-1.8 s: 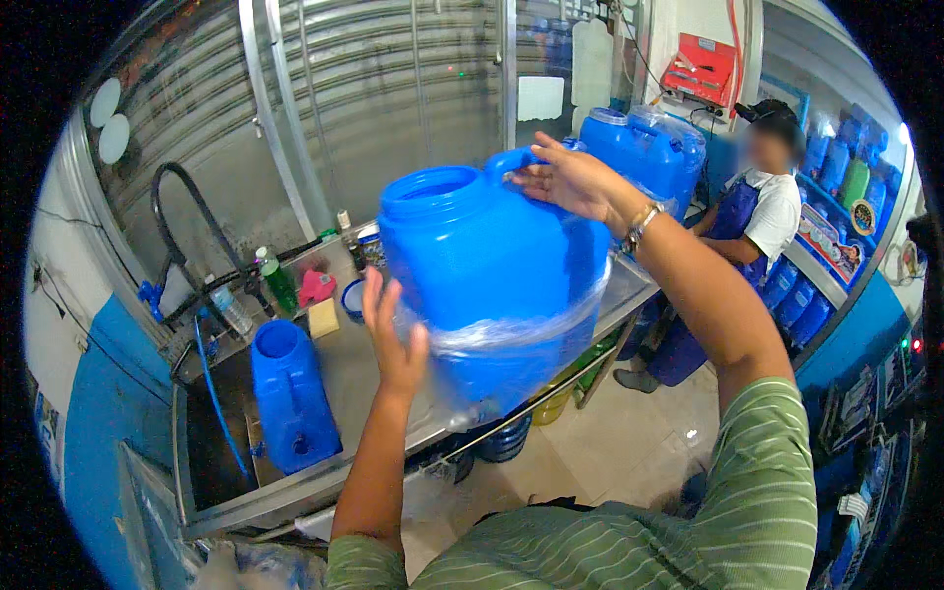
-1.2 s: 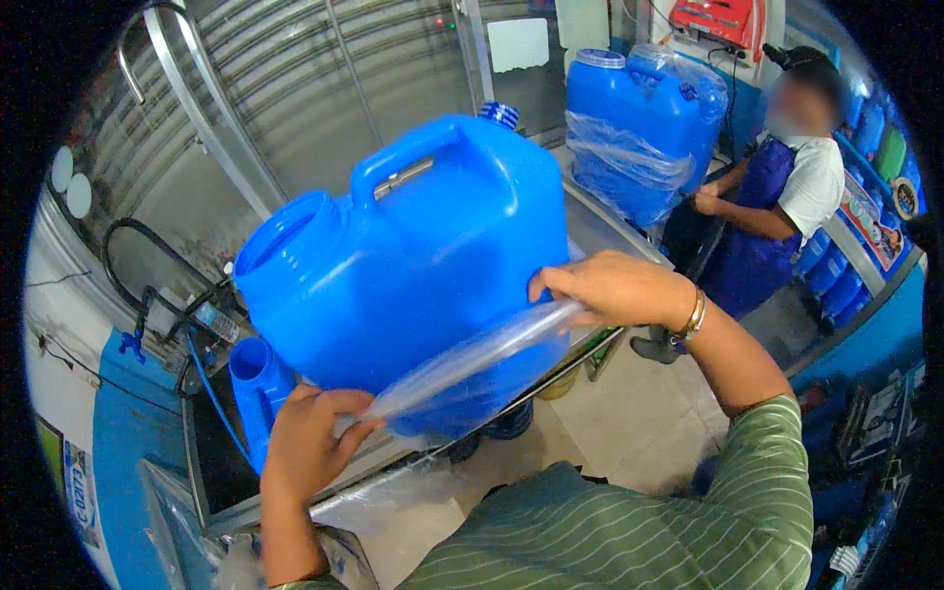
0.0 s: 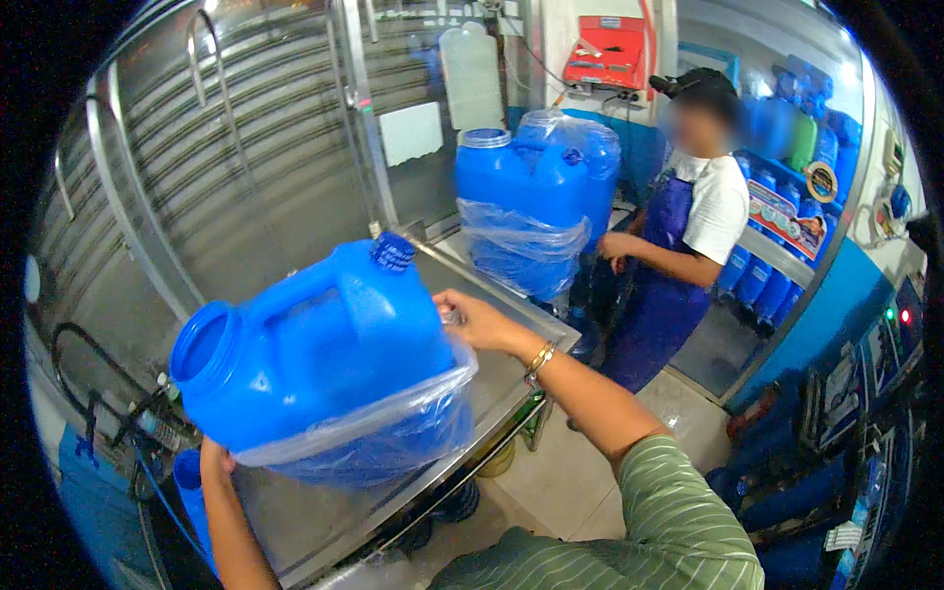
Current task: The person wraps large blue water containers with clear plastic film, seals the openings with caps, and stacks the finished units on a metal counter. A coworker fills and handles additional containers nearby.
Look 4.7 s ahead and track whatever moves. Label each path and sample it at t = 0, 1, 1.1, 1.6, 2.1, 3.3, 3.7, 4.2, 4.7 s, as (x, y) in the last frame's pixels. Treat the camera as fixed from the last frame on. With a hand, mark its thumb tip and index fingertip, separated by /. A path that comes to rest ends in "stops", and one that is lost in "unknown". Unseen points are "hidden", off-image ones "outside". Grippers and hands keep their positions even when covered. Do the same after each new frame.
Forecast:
large blue water container in clear plastic: (332, 369) (351, 346) (357, 348) (366, 349) (366, 349) (406, 308) (403, 310) (463, 270) (454, 267)
left hand: (219, 407)/(231, 403) (242, 368)/(228, 353) (242, 354)/(225, 345) (322, 400)/(286, 359) (314, 451)/(286, 403) (347, 384)/(350, 374) (377, 402)/(388, 388) (420, 358)/(405, 351) (446, 327)/(395, 300)
right hand: (440, 327)/(430, 305) (488, 272)/(482, 253) (511, 287)/(505, 257) (451, 407)/(468, 324) (469, 438)/(479, 367) (517, 349)/(500, 332) (513, 390)/(507, 368) (538, 348)/(538, 333) (550, 314)/(576, 263)

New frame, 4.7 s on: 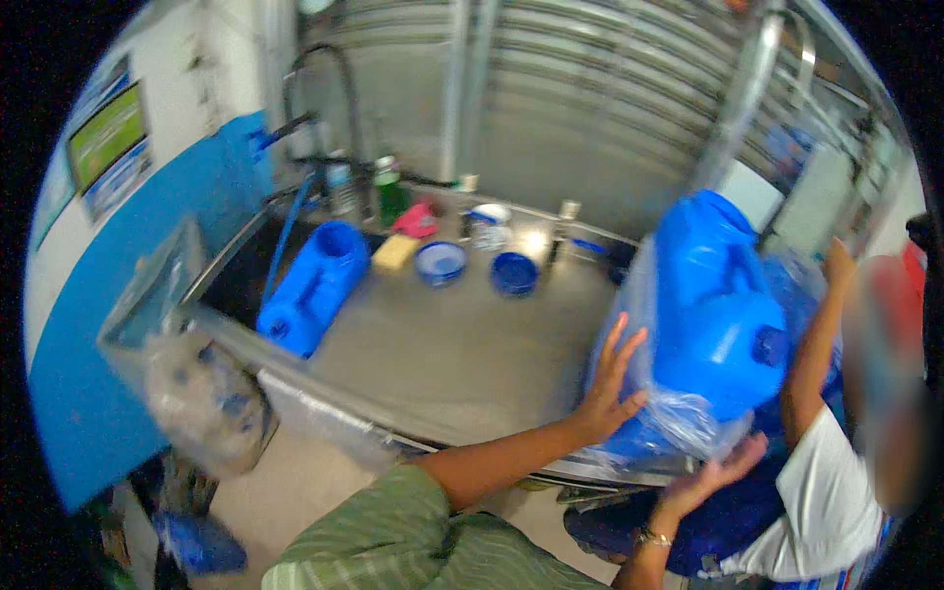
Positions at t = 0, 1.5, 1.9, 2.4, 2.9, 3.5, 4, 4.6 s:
left hand: (642, 387)/(628, 324) (399, 419)/(405, 407) (390, 410)/(393, 399) (405, 428)/(409, 418) (398, 437)/(404, 430) (521, 549)/(536, 548) (515, 551)/(532, 550) (473, 527)/(484, 521)
right hand: (709, 460)/(758, 440) (677, 417)/(740, 434) (751, 324)/(786, 315) (759, 330)/(797, 318) (515, 566)/(529, 562) outside outside outside

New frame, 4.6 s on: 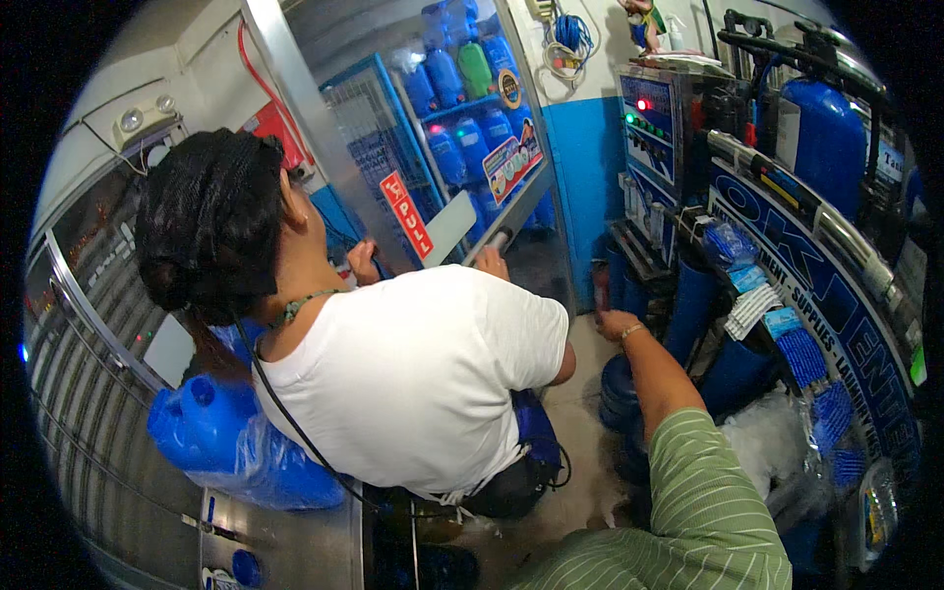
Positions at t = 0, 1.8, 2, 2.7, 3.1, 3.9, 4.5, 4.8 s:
dark blue screw cap: (246, 568) (246, 568) (246, 568) (246, 568) (246, 568) (244, 573) (231, 489) (230, 497)
metal-framed glass door with PULL sign: (450, 206) (488, 225) (484, 235) (541, 305) (543, 288) (555, 263) (508, 262) (509, 273)
left hand: (481, 570)/(476, 561) (479, 358)/(443, 342) (482, 280)/(450, 260) (549, 415)/(542, 377) outside (277, 587)/(264, 579) (258, 502)/(256, 491) (269, 523)/(251, 508)
right hand: (595, 329)/(601, 325) (499, 313)/(502, 304) (513, 307)/(516, 302) (544, 228)/(561, 210) (526, 221)/(537, 198) (573, 214)/(588, 188) (511, 218)/(525, 192) (462, 231)/(475, 204)

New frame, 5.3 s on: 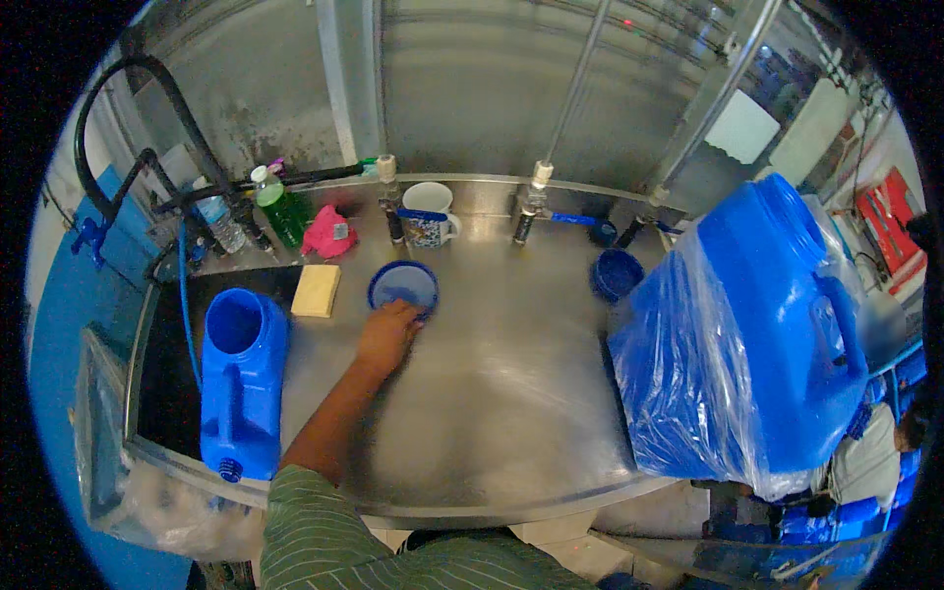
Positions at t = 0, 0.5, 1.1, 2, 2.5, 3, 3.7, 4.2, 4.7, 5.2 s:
large blue water container in clear plastic: (737, 339) (737, 339) (737, 339) (737, 339) (737, 339) (737, 339) (742, 365) (699, 338) (720, 365) (720, 365)
blue screw cap with white liner: (403, 289) (454, 270) (438, 268) (452, 278) stops
metal-framed glass door with PULL sign: (767, 563) (764, 575) (810, 563) (830, 558) (856, 537) (849, 521) (856, 511) (861, 504) stops
left hand: (415, 325)/(417, 309) (581, 303)/(597, 278) (440, 301)/(449, 266) (609, 524)/(621, 515) (682, 547)/(699, 541) (648, 536)/(662, 532) (668, 490)/(630, 424) (647, 454)/(616, 399) (634, 504)/(594, 472) (531, 554)/(520, 533)
right hand: (819, 562)/(829, 563) (815, 574)/(823, 571) (811, 557)/(826, 566) (818, 518)/(839, 532) (823, 476)/(850, 488) (828, 459)/(854, 477) (829, 421)/(847, 433) (728, 399)/(707, 370) (771, 458)/(774, 418) (697, 484)/(703, 474)

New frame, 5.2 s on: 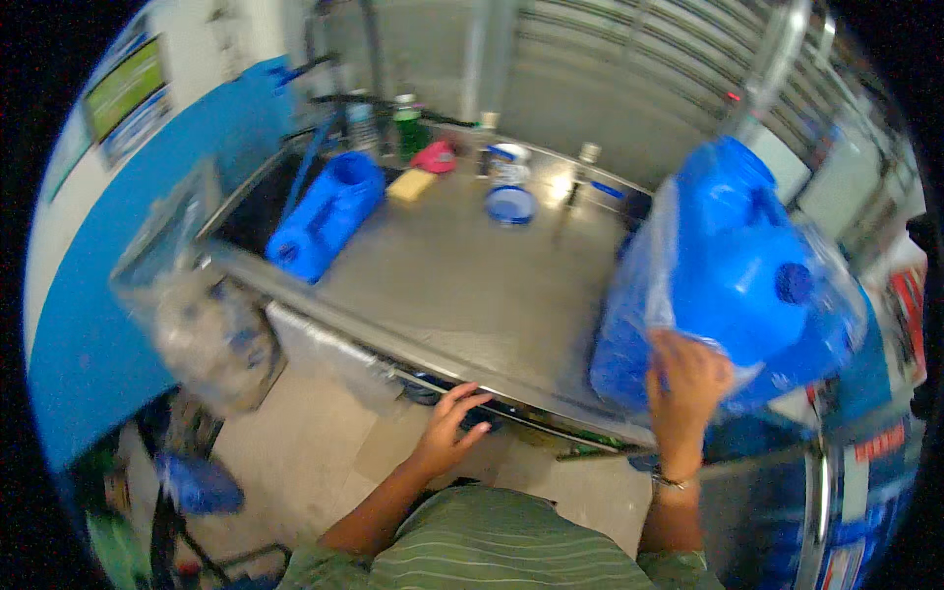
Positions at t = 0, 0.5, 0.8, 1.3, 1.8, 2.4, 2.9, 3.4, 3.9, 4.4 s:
clear plastic bag: hidden hidden hidden hidden hidden hidden (339, 364) (356, 377) (340, 358) (336, 369)
left hand: (487, 429)/(487, 398) (380, 385)/(379, 360) (330, 409)/(322, 390) (334, 483)/(319, 475) outside outside (263, 559)/(256, 554) (260, 459)/(259, 451) (297, 395)/(300, 389) (326, 368)/(325, 366)
right hand: (660, 366)/(663, 339) (551, 344)/(564, 316) (363, 343)/(356, 328) (383, 421)/(366, 413) (369, 480)/(356, 475) outside (412, 395)/(414, 389) (401, 397)/(411, 395) (410, 368)/(412, 372) (414, 419)/(416, 423)

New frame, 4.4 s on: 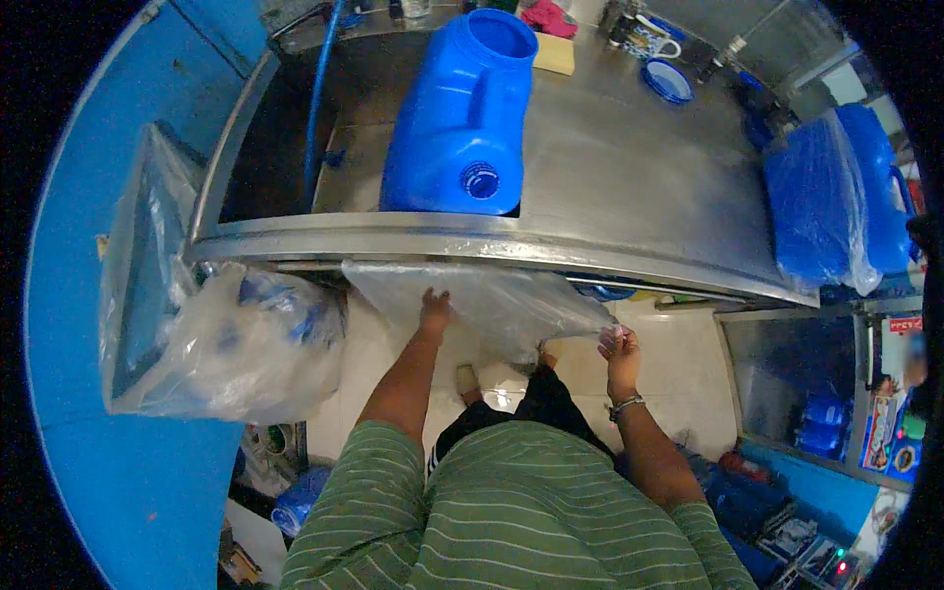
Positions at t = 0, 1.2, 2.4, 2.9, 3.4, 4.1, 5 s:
clear plastic bag: (531, 313) (543, 364) (595, 368) (576, 393) (564, 361) (589, 332) (676, 245)
left hand: (449, 300)/(438, 295) (600, 441)/(613, 428) (566, 362)/(577, 346) (582, 401)/(576, 382) (595, 352)/(607, 317) (408, 214)/(390, 156) (437, 44)/(368, 25)
right hand: (618, 330)/(612, 331) (592, 383)/(597, 370) (594, 420)/(595, 380) (553, 408)/(611, 346) (604, 389)/(603, 366) (718, 362)/(720, 346) (800, 283)/(795, 281)

